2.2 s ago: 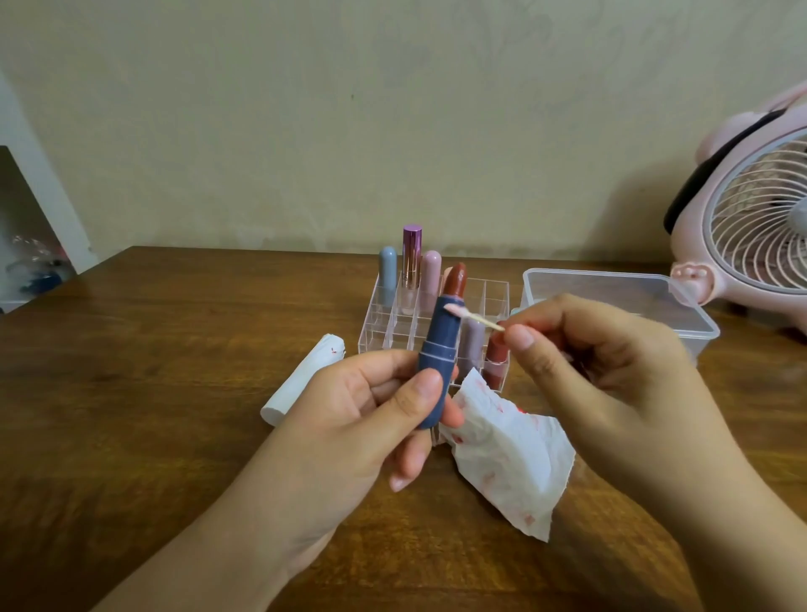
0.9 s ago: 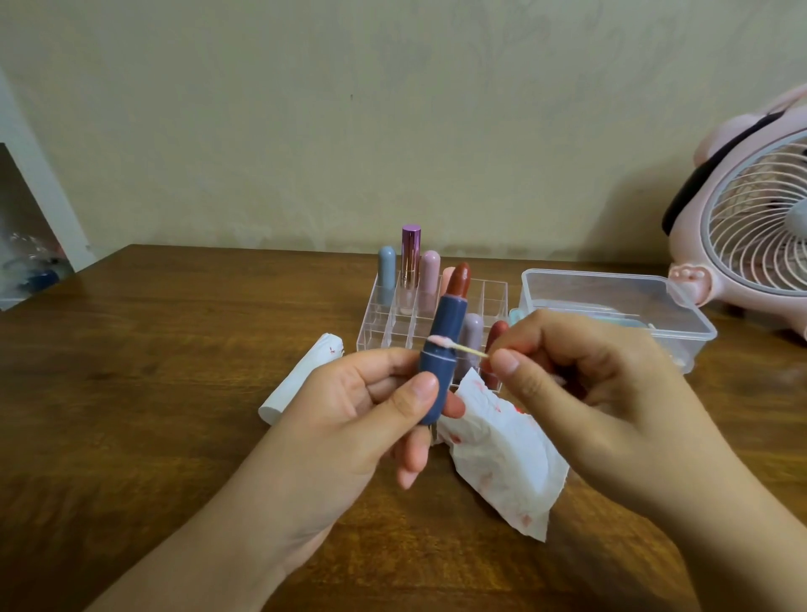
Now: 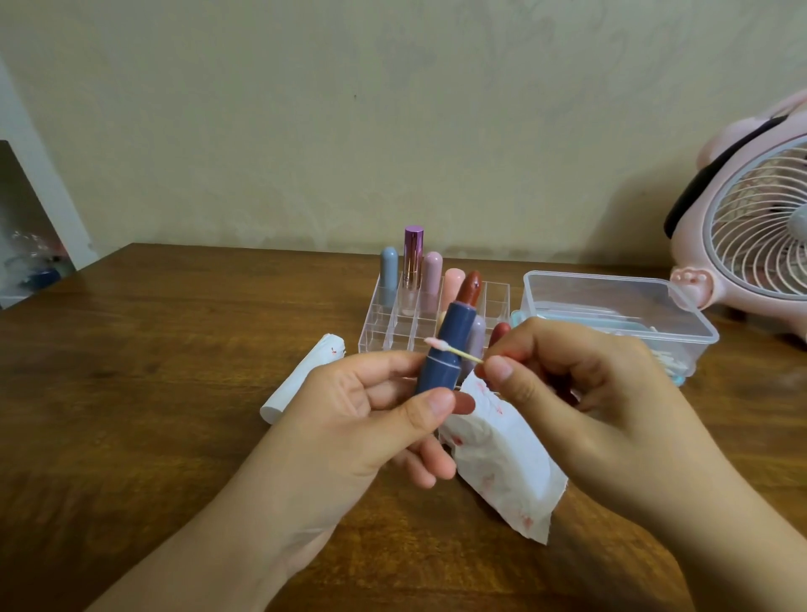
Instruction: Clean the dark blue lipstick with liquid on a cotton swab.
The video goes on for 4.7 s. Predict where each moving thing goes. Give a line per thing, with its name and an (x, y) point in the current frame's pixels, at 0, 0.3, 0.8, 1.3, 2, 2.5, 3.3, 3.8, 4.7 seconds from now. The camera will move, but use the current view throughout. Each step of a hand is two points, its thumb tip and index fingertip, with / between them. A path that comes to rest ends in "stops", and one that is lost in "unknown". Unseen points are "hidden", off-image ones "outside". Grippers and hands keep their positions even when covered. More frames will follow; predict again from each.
dark blue lipstick: (445, 355) (449, 355) (449, 355) (456, 356) (444, 350) (440, 358) (431, 357) (429, 356) (420, 360)
cotton swab: (479, 361) (481, 361) (490, 359) (508, 337) (493, 356) (495, 346) (490, 346) (483, 348) (467, 353)
left hand: (459, 405)/(473, 363) (458, 381)/(475, 367) (447, 379)/(487, 380) (442, 385)/(495, 393) (441, 384)/(466, 369) (457, 390)/(441, 371) (457, 400)/(435, 369) (464, 408)/(425, 365) (453, 405)/(409, 375)
right hand: (486, 370)/(480, 393) (489, 366)/(487, 396) (500, 361)/(488, 386) (519, 340)/(501, 365) (500, 357)/(488, 384) (500, 349)/(489, 379) (497, 350)/(489, 376) (494, 351)/(477, 381) (470, 364)/(466, 388)

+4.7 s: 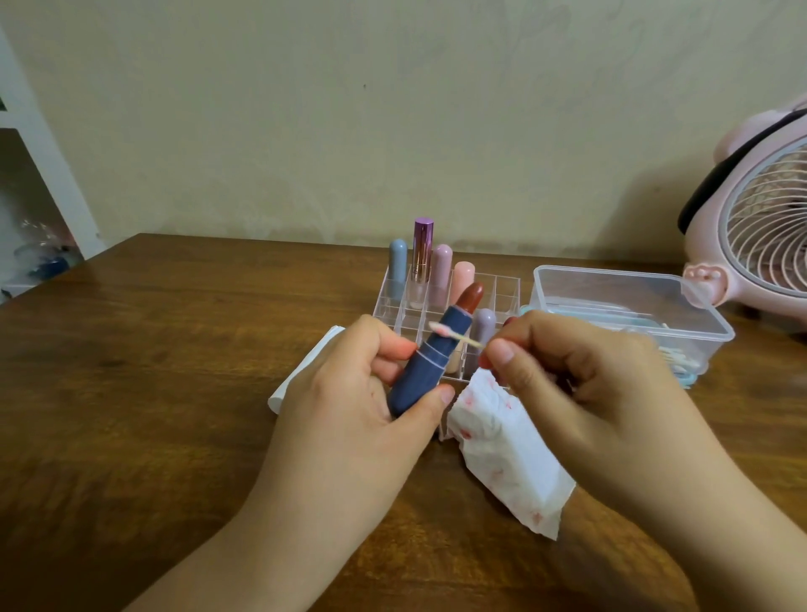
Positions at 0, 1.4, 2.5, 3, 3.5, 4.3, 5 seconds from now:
dark blue lipstick: (432, 352) (429, 344) (434, 339) (450, 341) (454, 338) (453, 333) (441, 324)
cotton swab: (480, 346) (499, 354) (504, 349) (511, 349) (510, 350) (508, 352) (500, 347)
left hand: (465, 398)/(421, 367) (464, 383)/(466, 343) (455, 379)/(466, 346) (456, 370)/(504, 370) (457, 374)/(492, 359) (440, 351)/(503, 370) (447, 369)/(450, 338)
right hand: (484, 357)/(479, 381) (486, 344)/(488, 367) (505, 339)/(497, 365) (506, 332)/(498, 365) (514, 341)/(498, 366) (509, 343)/(496, 366) (509, 336)/(487, 358)

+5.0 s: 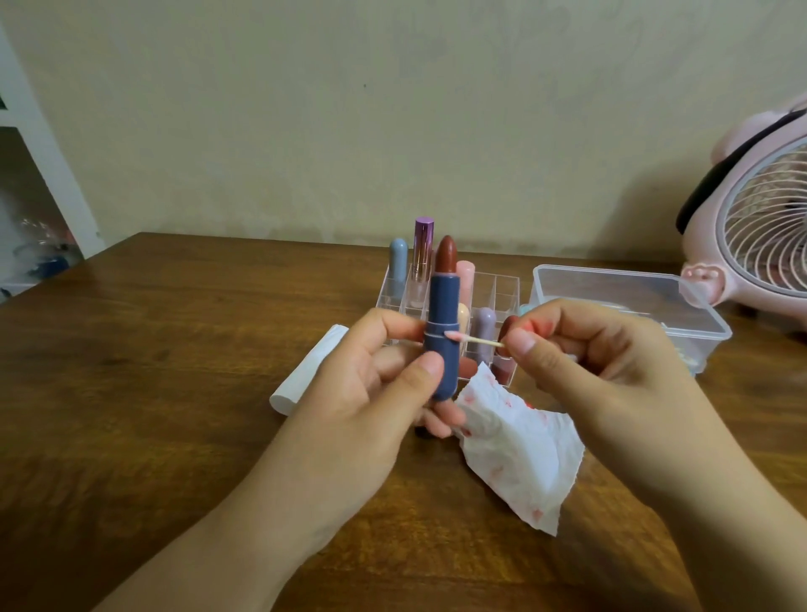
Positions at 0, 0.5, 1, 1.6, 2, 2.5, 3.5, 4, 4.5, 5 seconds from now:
dark blue lipstick: (443, 322) (441, 335) (430, 339) (442, 338) (378, 331) (391, 341) (395, 363) (399, 330) stops
dark blue lipstick cap: hidden hidden hidden hidden (427, 416) (427, 416) (427, 416) (429, 409) (438, 376) (423, 366)
cotton swab: (501, 344) (488, 352) (467, 360) (486, 347) (483, 365) (490, 413) (486, 390) (489, 386) (500, 365) (498, 371)
left hand: (448, 367)/(451, 336) (472, 393)/(451, 352) (468, 382)/(423, 354) (458, 379)/(455, 342) (406, 358)/(386, 334) (411, 377)/(397, 345) (405, 388)/(385, 345) (440, 401)/(444, 355) (422, 353)/(430, 360) (403, 343)/(429, 351)
right hand: (510, 334)/(488, 356) (496, 341)/(480, 363) (473, 356)/(455, 373) (496, 343)/(481, 361) (476, 367)/(477, 383) (478, 410)/(480, 419) (476, 388)/(477, 398) (480, 385)/(484, 397) (488, 371)/(494, 380) (488, 385)/(483, 384)

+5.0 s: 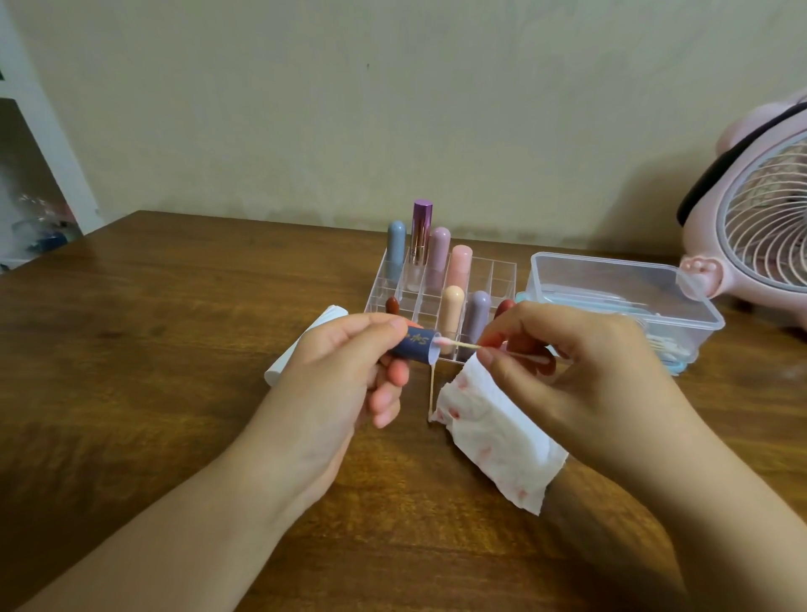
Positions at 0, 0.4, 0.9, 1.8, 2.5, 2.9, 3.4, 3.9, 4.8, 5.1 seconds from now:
dark blue lipstick: (392, 308) (392, 308) (392, 308) (392, 308) (392, 343) (459, 346) (493, 345) (486, 358) (312, 290) (313, 281)
dark blue lipstick cap: (416, 344) (409, 341) (414, 346) (363, 378) hidden hidden hidden hidden (356, 391) (411, 334)
cotton swab: (489, 350) (470, 366) (477, 355) (470, 396) hidden hidden (485, 409) stops
left hand: (397, 320)/(422, 329) (392, 317)/(412, 324) (399, 322)/(417, 337) (383, 362)/(375, 361) (414, 341)/(394, 331) (476, 386)/(470, 363) (496, 416)/(479, 373) (484, 386)/(492, 376) (347, 309)/(337, 285) (359, 308)/(345, 284)
right hand: (478, 362)/(473, 362) (466, 376)/(468, 381) (466, 363)/(469, 372) (461, 395)/(459, 399) (435, 361)/(438, 321) (449, 353)/(431, 352) (482, 337)/(455, 349) (494, 328)/(445, 346) (355, 389)/(328, 337) (414, 337)/(404, 305)

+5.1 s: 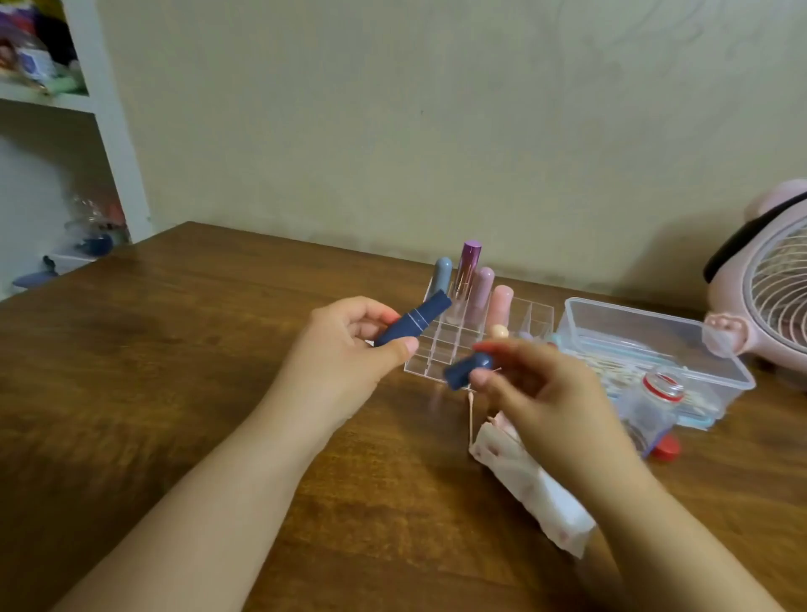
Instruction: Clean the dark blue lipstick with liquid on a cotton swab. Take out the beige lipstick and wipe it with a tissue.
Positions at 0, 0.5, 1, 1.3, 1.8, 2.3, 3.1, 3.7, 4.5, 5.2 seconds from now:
dark blue lipstick: (414, 321) (473, 360) (534, 312) (557, 274) (529, 310) (541, 315) stops
dark blue lipstick cap: (468, 370) (497, 353) (556, 302) (561, 252) (532, 288) stops
beige lipstick: (497, 357) (497, 357) (497, 357) (497, 357) (497, 357) (492, 362) (440, 333) (484, 354) (516, 362) (477, 354)
beige lipstick cap: (498, 332) (498, 332) (498, 332) (498, 332) (498, 332) (496, 336) (470, 388) hidden hidden (454, 423)
left hand: (418, 340)/(408, 317) (460, 367)/(469, 347) (457, 346)/(453, 309) (504, 325)/(497, 313) (480, 346)/(481, 307) (474, 346)/(472, 309) (456, 355)/(445, 337) (488, 369)/(504, 381) (521, 398)/(496, 367) (488, 384)/(484, 362)
right hand: (469, 372)/(462, 342) (502, 363)/(502, 339) (553, 295)/(558, 283) (561, 249)/(552, 230) (534, 286)/(534, 271) (486, 329)/(502, 334) (460, 383)/(453, 389) (528, 332)/(490, 302) (523, 331)/(482, 334) (527, 405)/(528, 402)

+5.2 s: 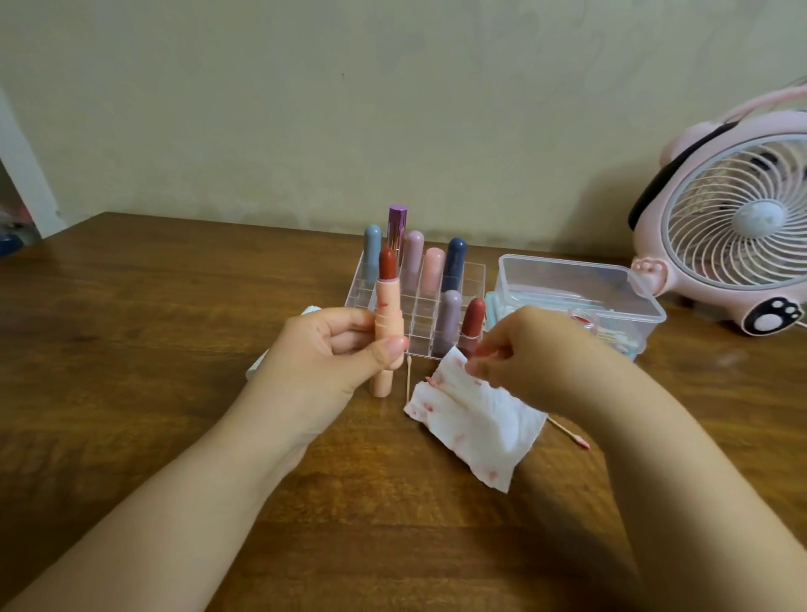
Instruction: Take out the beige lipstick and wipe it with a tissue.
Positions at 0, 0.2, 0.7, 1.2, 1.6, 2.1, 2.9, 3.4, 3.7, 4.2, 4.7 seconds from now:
beige lipstick: (388, 312) (386, 313) (407, 325) (407, 312) (432, 323) (446, 318) (445, 317) (441, 316) (434, 309) (423, 316) (356, 308)
stained white tissue: (477, 420) (465, 418) (459, 397) (423, 322) (444, 354) (471, 346) (462, 347) (452, 353) (444, 356) (432, 370) (498, 353)
left hand: (407, 342)/(404, 321) (403, 342)/(400, 320) (421, 354)/(422, 334) (415, 337)/(435, 325) (437, 356)/(463, 338) (436, 342)/(461, 357) (423, 326)/(465, 339) (420, 323)/(457, 333) (433, 343)/(429, 323) (420, 350)/(426, 331) (370, 328)/(364, 313)
right hand: (455, 360)/(459, 357) (491, 399)/(490, 371) (502, 362)/(506, 368) (436, 314)/(414, 334) (437, 313)/(404, 318) (464, 305)/(424, 308) (452, 293)/(419, 307) (450, 301)/(411, 307) (447, 309)/(411, 308) (424, 314)/(395, 319) (489, 311)/(479, 289)

